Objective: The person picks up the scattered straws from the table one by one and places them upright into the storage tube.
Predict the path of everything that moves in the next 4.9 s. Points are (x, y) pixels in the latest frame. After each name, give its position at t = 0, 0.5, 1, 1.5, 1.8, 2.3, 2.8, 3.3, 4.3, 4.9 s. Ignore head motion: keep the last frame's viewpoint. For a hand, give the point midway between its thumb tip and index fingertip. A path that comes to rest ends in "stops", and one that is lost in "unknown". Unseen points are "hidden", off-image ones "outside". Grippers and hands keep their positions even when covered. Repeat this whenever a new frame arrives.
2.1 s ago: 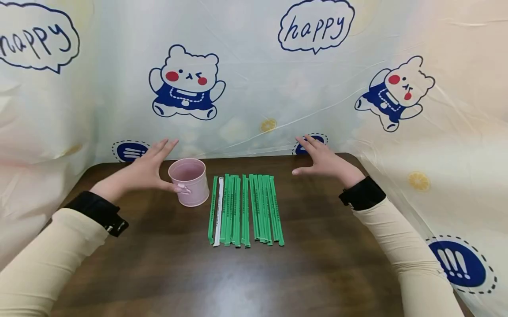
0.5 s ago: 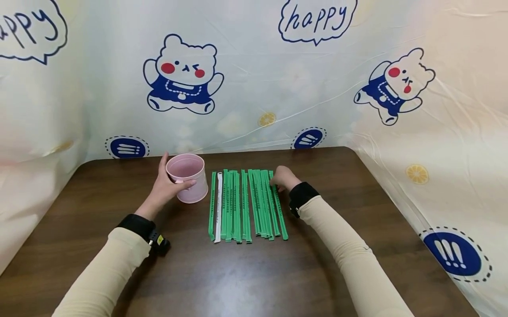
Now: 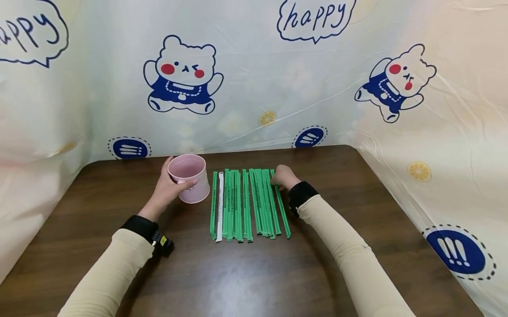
green wrapped straw: (281, 204) (283, 201) (280, 187) (282, 165) (277, 147) (247, 116) (204, 116) (195, 147) (198, 156) (198, 154)
right hand: (266, 183) (270, 179) (270, 164) (272, 139) (268, 121) (237, 92) (195, 92) (185, 122) (186, 138) (188, 138)

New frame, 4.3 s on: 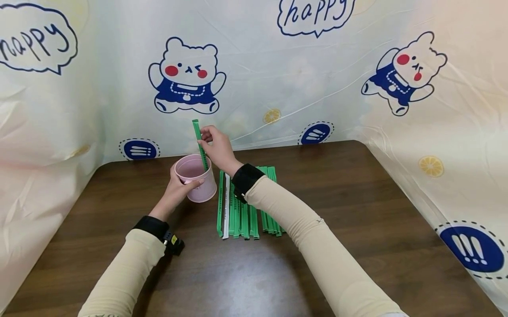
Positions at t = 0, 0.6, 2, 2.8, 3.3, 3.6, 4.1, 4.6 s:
green wrapped straw: (202, 155) (203, 153) (174, 162) stops
green wrapped straw: (279, 200) (279, 200) (279, 200) (280, 200) (281, 200) (282, 198) (280, 193) (278, 187)
right hand: (191, 137) (193, 137) (269, 171) (269, 179) (268, 179) (268, 177) (268, 174) (270, 165)

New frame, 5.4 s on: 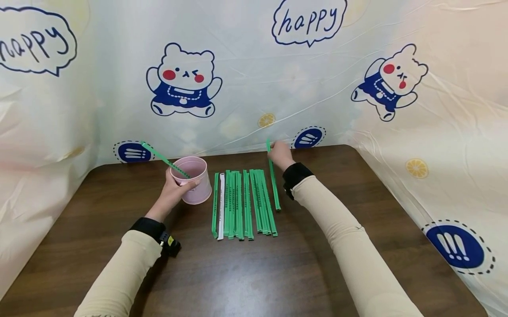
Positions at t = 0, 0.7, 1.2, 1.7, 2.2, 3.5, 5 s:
green wrapped straw: (273, 176) (273, 141) (257, 114) (226, 103) (196, 116) (191, 158) (189, 157)
right hand: (266, 155) (266, 115) (250, 86) (216, 75) (182, 89) (179, 138) (249, 127)

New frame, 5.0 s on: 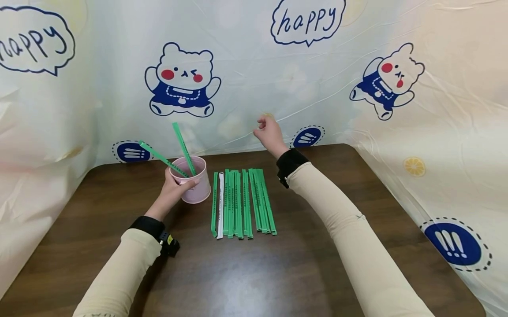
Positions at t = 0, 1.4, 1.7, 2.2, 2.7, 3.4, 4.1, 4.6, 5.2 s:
green wrapped straw: (268, 203) (271, 202) (271, 201) (273, 193) (272, 172) (256, 133) (221, 111) (195, 124) (190, 148)
right hand: (248, 127) (257, 178) (258, 177) (260, 171) (263, 149) (247, 107) (212, 85) (184, 99) (179, 128)

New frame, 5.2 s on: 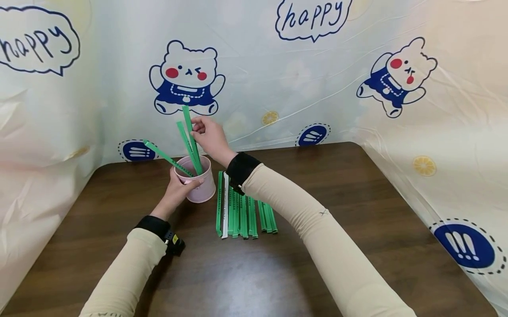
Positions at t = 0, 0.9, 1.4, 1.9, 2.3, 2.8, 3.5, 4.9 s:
green wrapped straw: (272, 214) (272, 214) (272, 214) (272, 214) (272, 200) (268, 199) (274, 175) (203, 117)
right hand: (183, 127) (188, 144) (234, 143) (261, 174) (259, 175) (258, 175) (268, 149) (195, 89)

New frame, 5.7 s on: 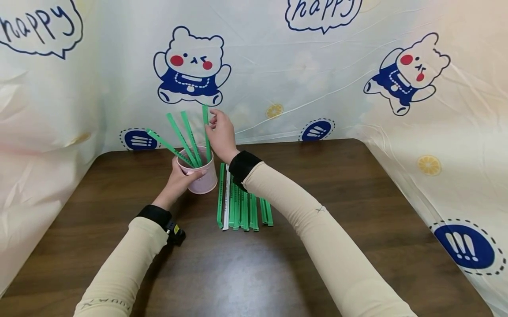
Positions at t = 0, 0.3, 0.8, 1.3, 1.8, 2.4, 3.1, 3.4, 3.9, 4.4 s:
green wrapped straw: (208, 144) (194, 145) stops
green wrapped straw: (269, 210) (269, 210) (269, 210) (269, 210) (269, 210) (270, 196) (279, 183) (279, 168) (272, 138) (262, 117)
right hand: (201, 116) (207, 119) (235, 116) (254, 149) (257, 168) (255, 172) (260, 158) (262, 140) (263, 110) (259, 87)

